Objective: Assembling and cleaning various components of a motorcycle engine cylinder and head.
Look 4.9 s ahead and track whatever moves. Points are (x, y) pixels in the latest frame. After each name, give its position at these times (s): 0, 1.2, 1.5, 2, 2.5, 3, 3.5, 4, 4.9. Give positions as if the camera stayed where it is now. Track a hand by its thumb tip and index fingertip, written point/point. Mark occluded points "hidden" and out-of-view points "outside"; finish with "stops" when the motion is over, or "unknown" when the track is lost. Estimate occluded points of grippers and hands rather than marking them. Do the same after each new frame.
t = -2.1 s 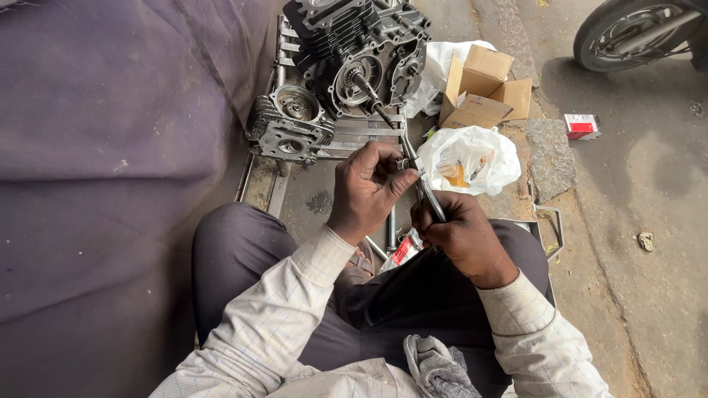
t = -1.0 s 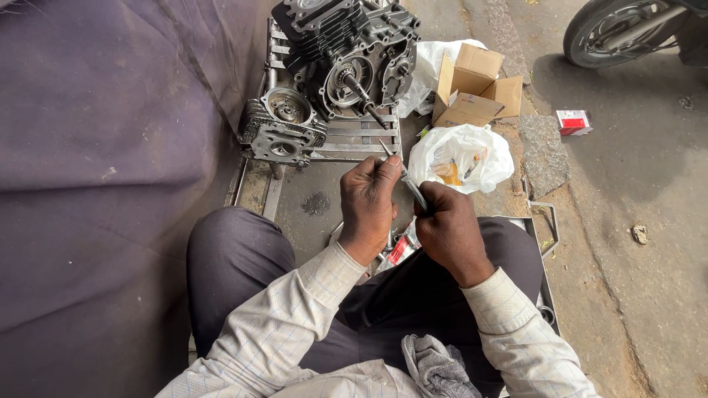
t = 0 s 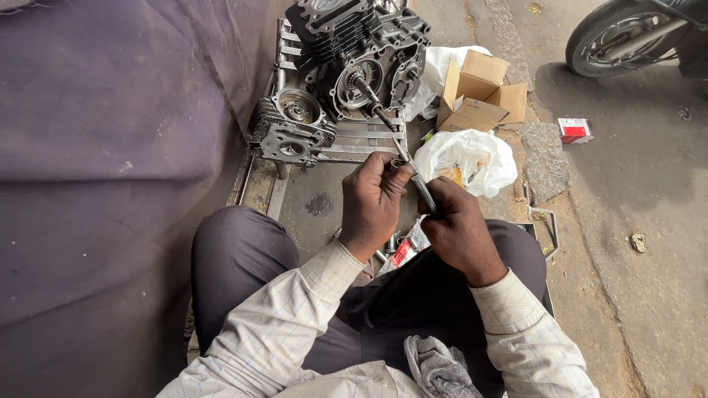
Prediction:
silver circlip pliers: (415, 175) (397, 187) (396, 190) (392, 187) (404, 181) hidden hidden hidden hidden
red-handled combination pliers: hidden hidden hidden hidden hidden outside outside outside (622, 117)
small metal ring bush: (397, 164) hidden hidden hidden (353, 185) hidden hidden hidden hidden
left hand: (411, 163)/(402, 168) (338, 172)/(357, 192) (331, 170)/(354, 195) (356, 173)/(372, 187) (348, 175)/(355, 192) (332, 185)/(336, 187) (349, 174)/(347, 168) (346, 162)/(348, 163) (362, 157)/(364, 160)
right hand: (430, 225)/(426, 209) (423, 220)/(428, 211) (426, 228)/(427, 216) (418, 226)/(420, 213) (439, 213)/(437, 194) (446, 254)/(450, 247) (671, 218)/(647, 215) outside (610, 120)/(606, 98)

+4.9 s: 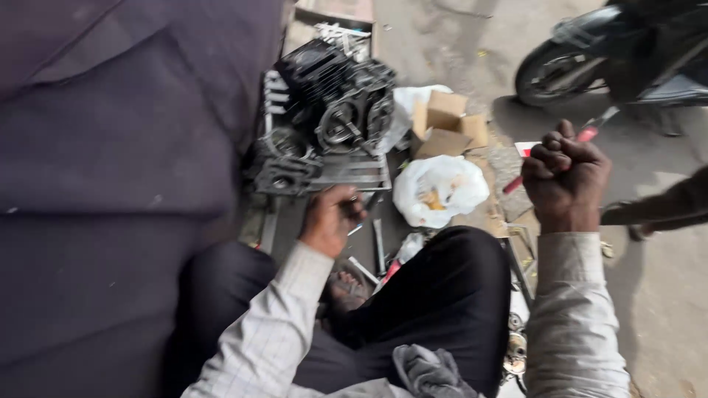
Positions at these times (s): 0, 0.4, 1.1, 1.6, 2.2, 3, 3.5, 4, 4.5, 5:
red-handled combination pliers: (575, 142) (543, 112) (401, 179) (394, 186) (396, 184) (419, 179) (421, 175) (430, 174) (415, 202) (401, 180)
small metal ring bush: hidden (352, 176) (347, 178) (346, 179) (346, 178) (352, 156) (357, 141) (360, 147) (370, 180) (371, 177)
hollow steel pin: (357, 233) (357, 233) (357, 233) (357, 233) (357, 233) (357, 233) (357, 233) (357, 233) (357, 233) (381, 188)
left hand: (346, 187)/(349, 191) (344, 163)/(349, 171) (344, 162)/(345, 171) (343, 163)/(347, 172) (342, 162)/(351, 181) (354, 145)/(365, 165) (367, 144)/(374, 164) (370, 148)/(379, 164) (369, 180)/(372, 182) (371, 174)/(373, 174)
right hand: (563, 145)/(558, 126) (520, 200)/(516, 171) (438, 215)/(413, 178) (432, 215)/(416, 189) (436, 209)/(427, 196) (438, 209)/(433, 195) (435, 194)/(440, 192) (442, 177)/(451, 174) (409, 250)/(401, 237) (363, 221)/(359, 214)

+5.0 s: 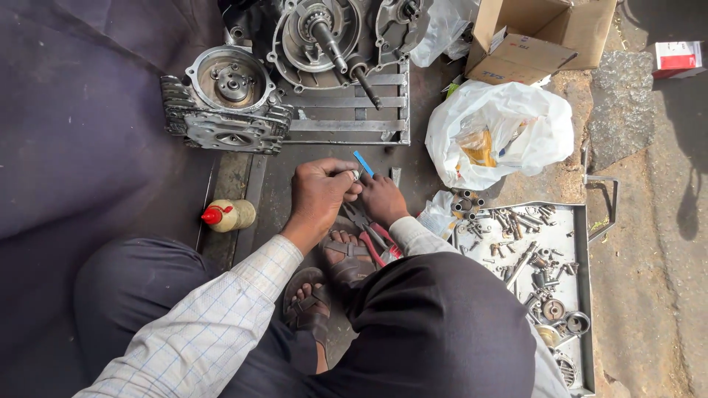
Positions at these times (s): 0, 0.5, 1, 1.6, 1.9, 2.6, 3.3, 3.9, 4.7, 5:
small metal ring bush: (354, 175) (364, 149) (376, 144) (381, 140) (383, 138) (374, 142) (369, 144) (373, 146) (399, 152) (394, 154)
hollow steel pin: (390, 152) (394, 143) (384, 141) (379, 146) (381, 141) (389, 135) (381, 141) (387, 143) (381, 145) (389, 150)
left hand: (352, 171)/(358, 168) (360, 146)/(368, 144) (372, 137)/(380, 135) (383, 133)/(383, 133) (379, 131)/(385, 127) (384, 154)/(384, 140) (381, 155)/(380, 144) (385, 157)/(383, 146) (371, 137)/(372, 136) (380, 141)/(382, 139)
right hand: (366, 199)/(362, 188) (390, 155)/(394, 145) (383, 152)/(388, 143) (380, 156)/(382, 143) (378, 155)/(382, 145) (383, 164)/(383, 138) (351, 220)/(354, 218) (417, 184)/(412, 170) (398, 156)/(401, 148) (394, 155)/(398, 146)

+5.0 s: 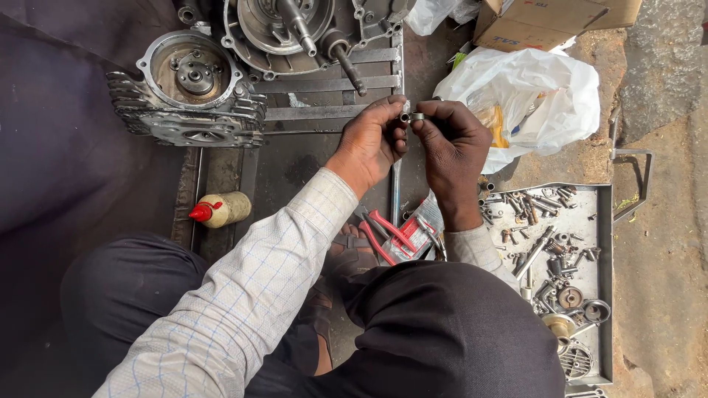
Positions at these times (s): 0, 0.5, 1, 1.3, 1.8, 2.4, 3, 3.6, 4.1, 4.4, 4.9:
small metal ring bush: (417, 117) (433, 113) (482, 127) (475, 126) (479, 122) (469, 127) (437, 114) (415, 119) stops
hollow steel pin: (405, 117) (413, 112) hidden hidden hidden (435, 107) (412, 114) (408, 118) (405, 121) stops
left hand: (399, 104)/(402, 102) (403, 104)/(408, 106) (401, 108)/(405, 102) (408, 111)/(415, 108) (406, 116)/(412, 117) (425, 122)/(428, 119) (411, 124)/(413, 103) (415, 130)/(415, 120) (414, 129)/(415, 98) (416, 130)/(416, 102) (414, 130)/(415, 105)
right hand: (417, 119)/(421, 109) (434, 115)/(437, 107) (477, 127)/(486, 121) (474, 127)/(482, 119) (473, 126)/(480, 117) (468, 131)/(474, 121) (441, 116)/(445, 107) (424, 126)/(422, 110) (417, 123)/(420, 106) (433, 124)/(431, 100) (539, 158)/(562, 140)

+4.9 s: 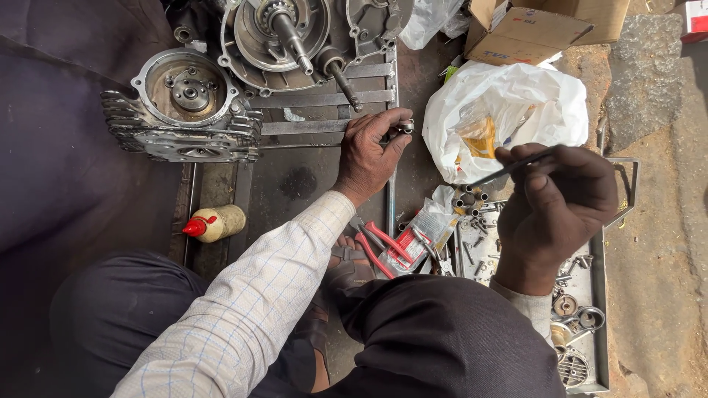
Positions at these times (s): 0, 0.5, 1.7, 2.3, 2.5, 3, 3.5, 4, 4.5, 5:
steel Allen key: (506, 170) (452, 158) (414, 124) (410, 122) (412, 123) hidden hidden hidden (413, 119) (436, 83)
left hand: (408, 139)/(409, 115) (409, 137)/(408, 118) (408, 133)/(403, 121) (415, 135)/(403, 112) (414, 136)/(406, 102) (410, 133)/(413, 110) (413, 124)/(416, 107) (414, 133)/(414, 114) (413, 130)/(413, 111) (407, 129)/(406, 117)
right hand: (526, 168)/(546, 150) (453, 156)/(473, 114) (419, 122)/(415, 109) (415, 123)/(410, 104) (413, 124)/(409, 104) (407, 127)/(402, 107) (403, 123)/(395, 94) (415, 124)/(408, 111) (414, 118)/(413, 103) (439, 96)/(456, 59)

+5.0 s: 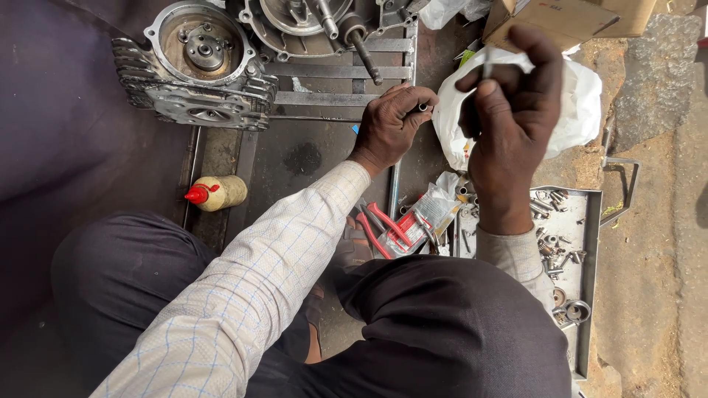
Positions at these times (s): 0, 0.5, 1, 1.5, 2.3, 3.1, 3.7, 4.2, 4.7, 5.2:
steel Allen key: (488, 64) (433, 105) (432, 107) (430, 108) (420, 127) (420, 125) (424, 119) (423, 120) hidden hidden
left hand: (432, 113)/(433, 100) (432, 111)/(432, 96) (431, 111)/(429, 92) (428, 115)/(425, 74) (417, 119)/(423, 64) (419, 122)/(421, 65) (423, 116)/(420, 81) (422, 117)/(417, 96) (415, 128)/(416, 133) (381, 115)/(385, 126)
right hand: (488, 79)/(515, 41) (442, 104)/(441, 106) (433, 104)/(435, 106) (438, 107)/(433, 125) (424, 135)/(414, 141) (426, 130)/(416, 140) (429, 124)/(422, 139) (428, 124)/(423, 137) (414, 123)/(401, 131) (359, 218)/(370, 199)

